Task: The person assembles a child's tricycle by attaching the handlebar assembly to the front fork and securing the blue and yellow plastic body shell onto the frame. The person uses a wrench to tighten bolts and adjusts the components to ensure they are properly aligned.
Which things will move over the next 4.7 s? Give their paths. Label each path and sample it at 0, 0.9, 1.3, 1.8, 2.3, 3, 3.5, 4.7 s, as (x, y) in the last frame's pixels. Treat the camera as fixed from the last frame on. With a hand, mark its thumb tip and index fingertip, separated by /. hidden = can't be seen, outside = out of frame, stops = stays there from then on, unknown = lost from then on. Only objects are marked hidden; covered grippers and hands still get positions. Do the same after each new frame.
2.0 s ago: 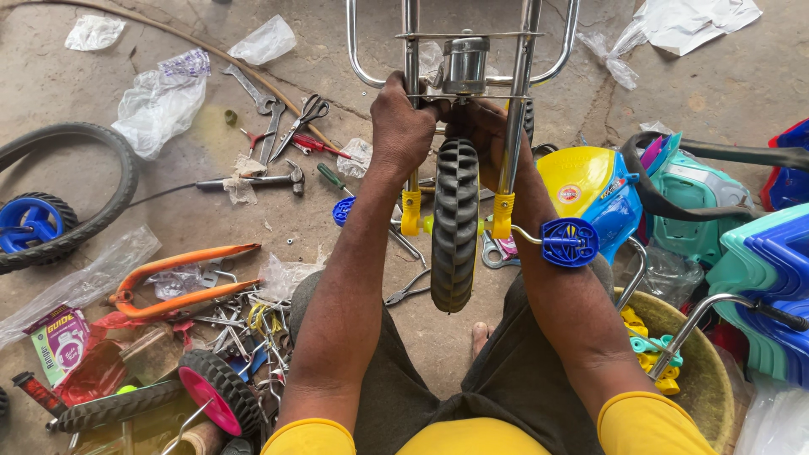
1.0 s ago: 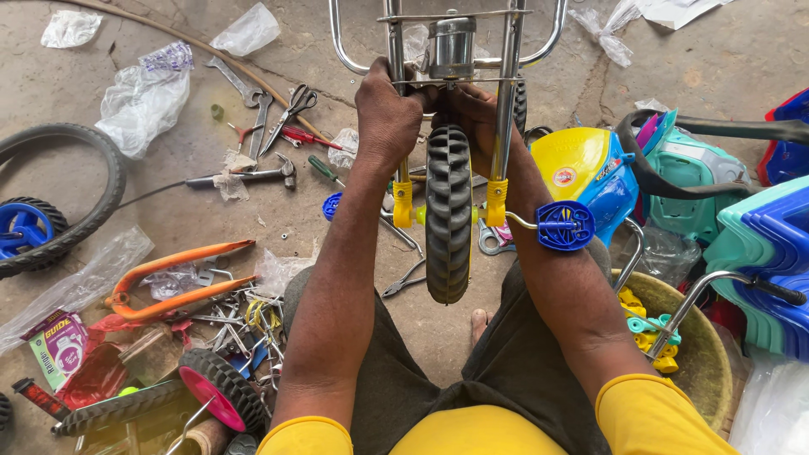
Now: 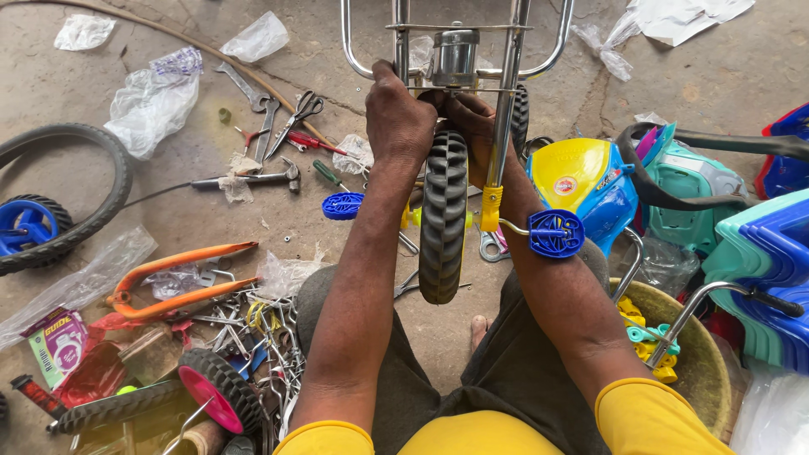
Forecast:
chrome tricycle frame with handlebars and yellow wheels: (453, 91) (448, 96) (446, 97) (446, 97) (445, 96) (446, 96) (447, 97) (447, 121)
left hand: (420, 100)/(395, 75) (416, 107)/(400, 80) (423, 106)/(402, 80) (420, 105)/(400, 81) (433, 100)/(402, 83) (426, 107)/(401, 87) (420, 106)/(404, 87) (424, 131)/(420, 111)
right hand: (453, 98)/(438, 95) (462, 104)/(439, 100) (455, 100)/(433, 100) (453, 101)/(433, 102) (454, 111)/(435, 101) (454, 119)/(438, 105) (462, 111)/(445, 109) (488, 130)/(447, 134)

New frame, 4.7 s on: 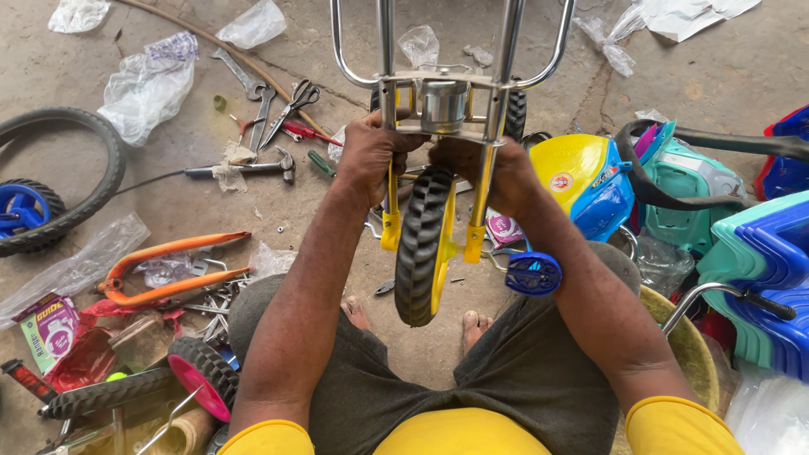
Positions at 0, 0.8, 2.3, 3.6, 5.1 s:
chrome tricycle frame with handlebars and yellow wheels: (442, 126) (439, 131) (437, 138) (427, 156) (424, 160)
left hand: (418, 136)/(415, 115) (414, 141)/(410, 115) (413, 144)/(411, 124) (429, 206)/(413, 190) (418, 205)/(404, 183)
right hand: (484, 137)/(443, 139) (460, 137)/(446, 130) (459, 134)/(449, 129) (440, 120)/(440, 105) (454, 142)/(451, 120)

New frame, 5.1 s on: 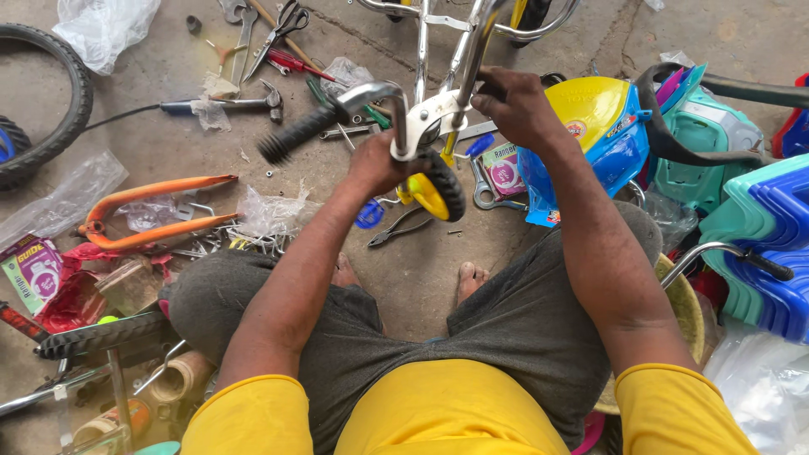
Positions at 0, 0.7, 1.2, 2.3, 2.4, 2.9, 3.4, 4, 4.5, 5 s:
chrome tricycle frame with handlebars and yellow wheels: (436, 116) (399, 114) (344, 135) (323, 130) (323, 130) (323, 130) (323, 130) (331, 117) (333, 127) (399, 99)
left hand: (427, 168)/(412, 141) (366, 120)/(365, 106) (328, 140)/(316, 139) (259, 136)/(257, 128) (272, 139)/(268, 133) (284, 133)/(283, 126) (318, 149)/(311, 138) (357, 129)/(342, 123) (294, 87)/(277, 78) (368, 72)/(379, 98)
right hand: (475, 99)/(472, 72) (413, 162)/(417, 148) (358, 148)/(349, 138) (410, 90)/(406, 76) (401, 94)/(397, 80) (401, 97)/(399, 83) (401, 100)/(398, 87) (382, 125)/(377, 108) (363, 122)/(370, 118) (415, 44)/(413, 35)

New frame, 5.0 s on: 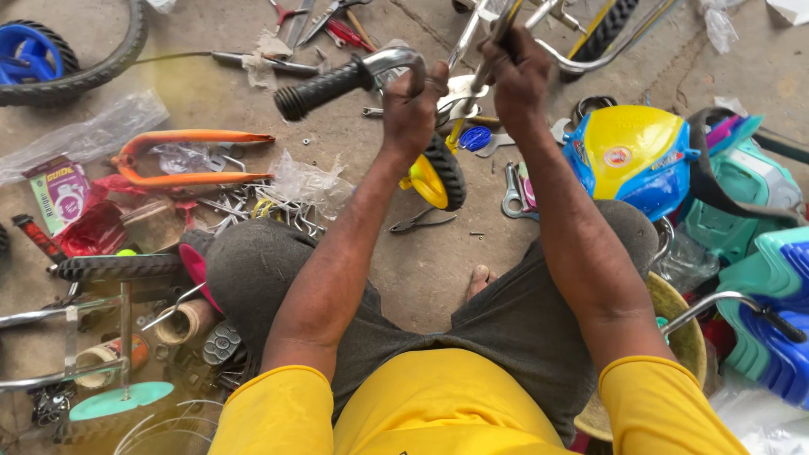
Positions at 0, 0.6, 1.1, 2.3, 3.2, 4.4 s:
chrome tricycle frame with handlebars and yellow wheels: (458, 96) (497, 107) (501, 106) (481, 94) stops
blue and yellow plastic body shell: (629, 162) (629, 162) (629, 162) (687, 161) (606, 160) (617, 157)
left hand: (441, 65)/(444, 91) (484, 74)/(482, 81) (502, 80)/(482, 56) (548, 168)/(535, 164) (521, 145)/(525, 124) (512, 215)/(522, 189)
right hand: (488, 45)/(487, 35) (693, 114)/(685, 114) (675, 211)/(676, 224) (749, 204)/(738, 196) (681, 189)/(653, 159) (590, 143)/(567, 127)

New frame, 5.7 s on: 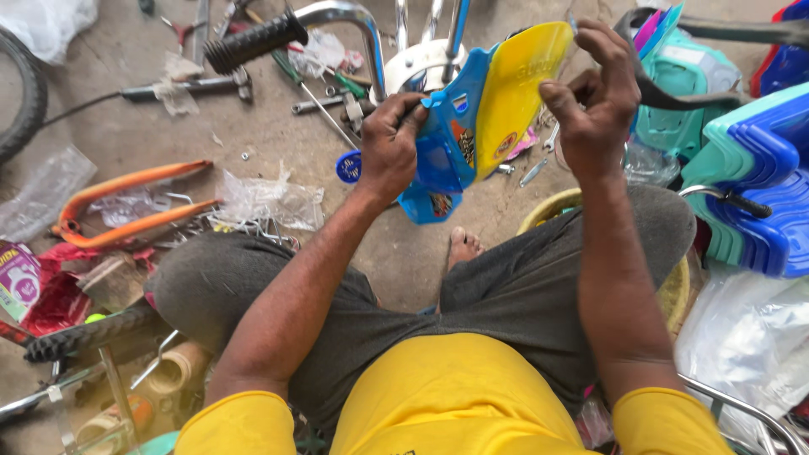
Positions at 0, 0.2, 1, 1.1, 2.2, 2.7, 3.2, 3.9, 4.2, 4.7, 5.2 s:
chrome tricycle frame with handlebars and yellow wheels: (417, 66) (417, 66) (352, 19) (353, 14) outside (495, 4) (495, 4) (495, 4) (495, 4) (484, 46) (488, 51)
blue and yellow plastic body shell: (487, 116) (479, 84) (447, 10) (448, 6) (453, 40) hidden hidden hidden hidden hidden hidden
left hand: (422, 108)/(427, 100) (410, 80)/(416, 74) (374, 20)/outside (374, 15)/outside outside (453, 173)/(456, 169) (457, 193)/(454, 196) (448, 141)/(451, 133) (408, 73)/(414, 68) (417, 74)/(422, 68) (446, 77)/(450, 74)
right hand: (546, 79)/(582, 36) (524, 32)/outside outside outside unknown

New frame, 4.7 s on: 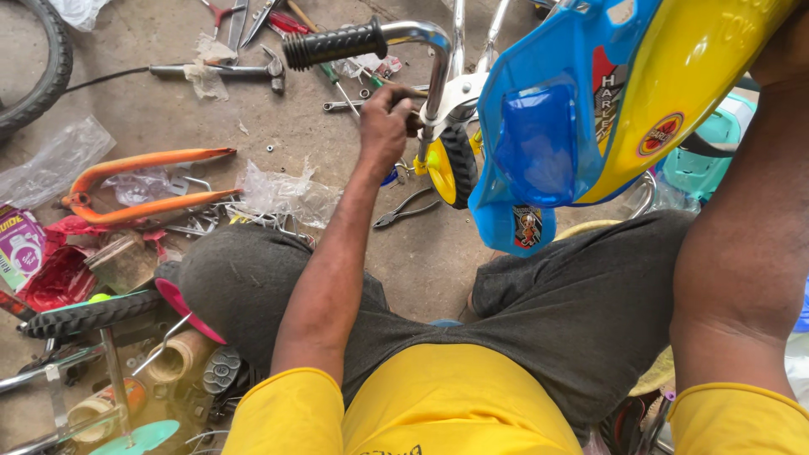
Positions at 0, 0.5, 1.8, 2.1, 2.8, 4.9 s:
chrome tricycle frame with handlebars and yellow wheels: (458, 99) (465, 102) (472, 83) (474, 80) (481, 78) (438, 44)
left hand: (407, 99)/(413, 94) (437, 106)/(443, 103) (464, 99)/(462, 93) (470, 96)/(471, 90) (472, 120)/(472, 94) (407, 82)/(407, 55)

